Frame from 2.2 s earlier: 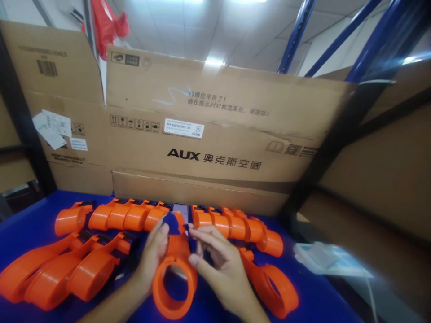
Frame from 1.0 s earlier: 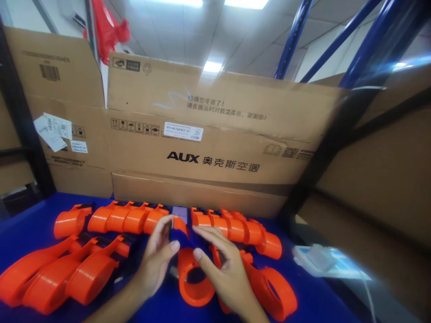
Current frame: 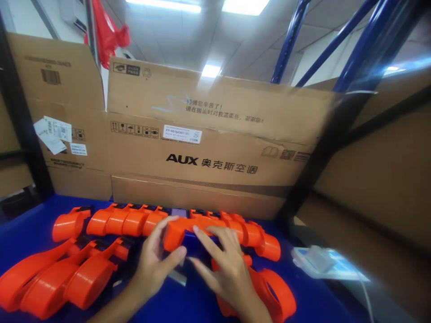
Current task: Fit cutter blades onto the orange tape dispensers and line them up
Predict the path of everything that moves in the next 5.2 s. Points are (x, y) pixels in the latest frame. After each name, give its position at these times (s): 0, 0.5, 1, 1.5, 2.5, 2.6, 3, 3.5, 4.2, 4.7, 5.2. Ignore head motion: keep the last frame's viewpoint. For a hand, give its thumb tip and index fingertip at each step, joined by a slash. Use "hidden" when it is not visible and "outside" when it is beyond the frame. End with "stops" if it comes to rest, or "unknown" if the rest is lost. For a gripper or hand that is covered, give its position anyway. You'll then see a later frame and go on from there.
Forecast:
large orange tape dispenser: (192, 233) (189, 235) (201, 285) (187, 244) (373, 321) outside (315, 315) (307, 310) stops
small orange tape dispenser: (251, 232) (251, 232) (251, 232) (251, 232) (251, 232) (251, 232) (251, 232) (250, 234) (219, 215) (162, 227) (165, 254)
metal cutter blade: (178, 277) (178, 277) (178, 277) (178, 277) (178, 277) (178, 277) (178, 277) (178, 277) (178, 277) (178, 277) (178, 250)
blue plastic guard: (196, 245) (193, 247) (194, 267) (178, 222) hidden hidden hidden hidden hidden hidden hidden
left hand: (182, 245)/(174, 216) (179, 239)/(171, 222) (175, 272)/(181, 228) (163, 220)/(164, 219) (181, 237)/(180, 241) (182, 238)/(180, 242) (183, 237)/(181, 244) (183, 239)/(183, 244) (177, 229)/(178, 213) (156, 215)/(159, 210) (167, 222)/(166, 219)
right hand: (197, 252)/(196, 228) (194, 254)/(192, 230) (208, 264)/(192, 239) (198, 293)/(201, 229) (353, 295)/(364, 305) (333, 293)/(341, 309) (298, 271)/(311, 279) (250, 225)/(250, 215) (226, 234)/(223, 203) (174, 250)/(179, 228) unknown

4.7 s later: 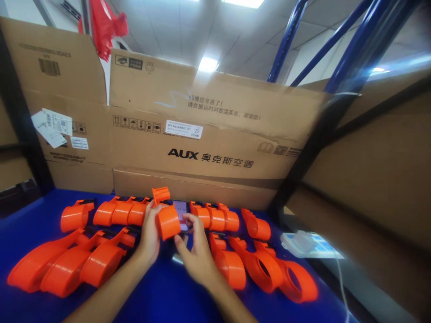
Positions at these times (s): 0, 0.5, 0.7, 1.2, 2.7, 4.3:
small orange tape dispenser: (166, 216) (171, 239) (172, 249) (176, 263) (175, 255) (158, 232)
metal cutter blade: (177, 259) (180, 236) (181, 227) (205, 215) (196, 209) (163, 192)
left hand: (162, 205)/(163, 201) (172, 211)/(170, 209) (175, 211)/(174, 213) (183, 218)/(183, 219) (178, 214)/(178, 217) (158, 198)/(159, 207)

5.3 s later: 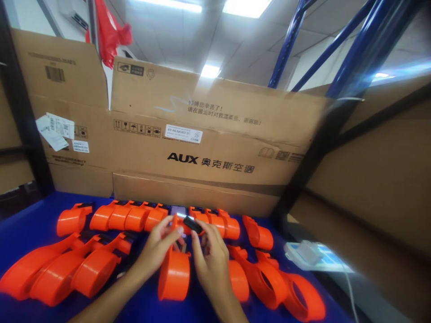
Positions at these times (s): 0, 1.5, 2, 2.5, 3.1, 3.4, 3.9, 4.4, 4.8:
small orange tape dispenser: (175, 266) (167, 253) (172, 264) (172, 266) (171, 265) (172, 266) (173, 265) (174, 270) (176, 272)
small orange tape dispenser: (238, 279) (238, 279) (238, 279) (225, 278) (211, 269) stops
metal cutter blade: (182, 215) (172, 208) (180, 216) (180, 217) (180, 216) (180, 217) (179, 214) (180, 217) (182, 218)
black blade cover: (193, 225) (172, 212) (180, 221) (180, 221) (180, 221) (180, 221) (179, 220) (180, 222) (182, 223)
small blue plastic clip: hidden hidden hidden hidden hidden (224, 253) (204, 222) (196, 229) (193, 233)
left hand: (183, 227)/(182, 220) (174, 218)/(172, 225) (181, 227)/(179, 228) (182, 226)/(180, 225) (181, 227)/(178, 226) (182, 228)/(179, 226) (180, 224)/(180, 222) (182, 226)/(182, 224) (184, 228)/(184, 225)
right hand: (196, 234)/(195, 217) (251, 249)/(245, 238) unknown

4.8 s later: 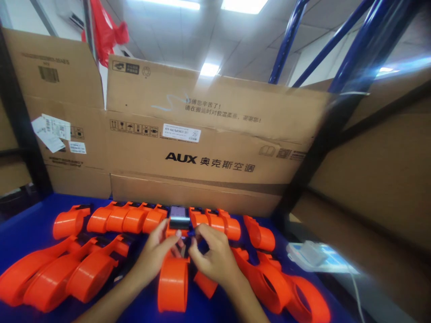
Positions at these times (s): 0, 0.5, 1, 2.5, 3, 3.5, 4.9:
small orange tape dispenser: (174, 275) (174, 275) (171, 285) hidden hidden hidden (174, 265)
small blue plastic clip: (191, 235) (189, 233) (193, 238) hidden hidden hidden (174, 230)
left hand: (182, 230)/(182, 227) (181, 229)/(181, 225) (185, 237)/(182, 215) unknown
right hand: (196, 238)/(196, 245) (194, 237)/(193, 245) (200, 231)/(198, 211) (143, 317)/(149, 308) (140, 322)/(149, 317) (162, 302)/(168, 307) (213, 213)/(214, 208)

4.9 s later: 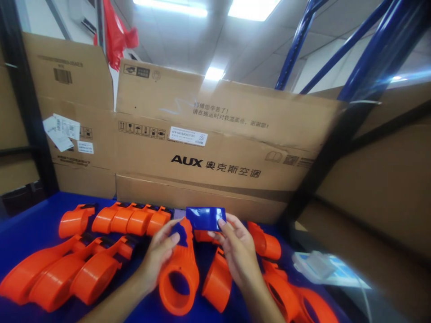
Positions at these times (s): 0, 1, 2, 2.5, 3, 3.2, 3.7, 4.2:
small orange tape dispenser: (179, 271) (193, 268) (192, 243) (188, 228) (185, 226) (184, 227) (197, 269) (186, 237)
metal cutter blade: hidden hidden hidden hidden hidden hidden (174, 214) (159, 206)
black blade cover: hidden hidden hidden hidden hidden hidden (175, 220) (162, 210)
blue plastic guard: (205, 218) (209, 226) (202, 232) (195, 239) (193, 240) (193, 240) (191, 232) (177, 220)
left hand: (177, 231)/(181, 219) (175, 229)/(174, 218) (177, 235)/(172, 212) (180, 232)/(173, 214) (178, 231)/(169, 215) (178, 230)/(170, 213) (183, 247)/(183, 224) unknown
right hand: (220, 219)/(221, 214) (212, 232)/(209, 216) (202, 242)/(202, 215) (197, 250)/(195, 223) (196, 251)/(193, 225) (196, 251)/(194, 224) (210, 234)/(194, 239) (190, 262)/(194, 233)

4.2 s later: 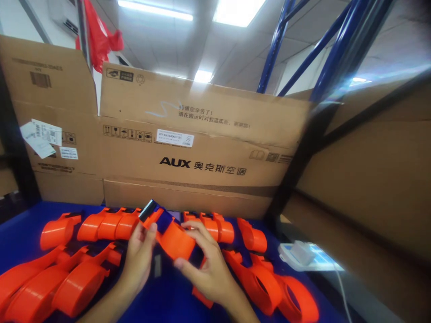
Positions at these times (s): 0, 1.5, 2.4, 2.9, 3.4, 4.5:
small orange tape dispenser: (171, 237) (243, 229) (238, 227) stops
small orange tape dispenser: (225, 230) (225, 230) (225, 230) (220, 228) (227, 225) (155, 238)
right hand: (177, 261)/(181, 232) (242, 224)/(249, 219) (224, 232)/(221, 229) (226, 219)/(226, 231) (239, 213)/(231, 218) (170, 265)/(165, 273)

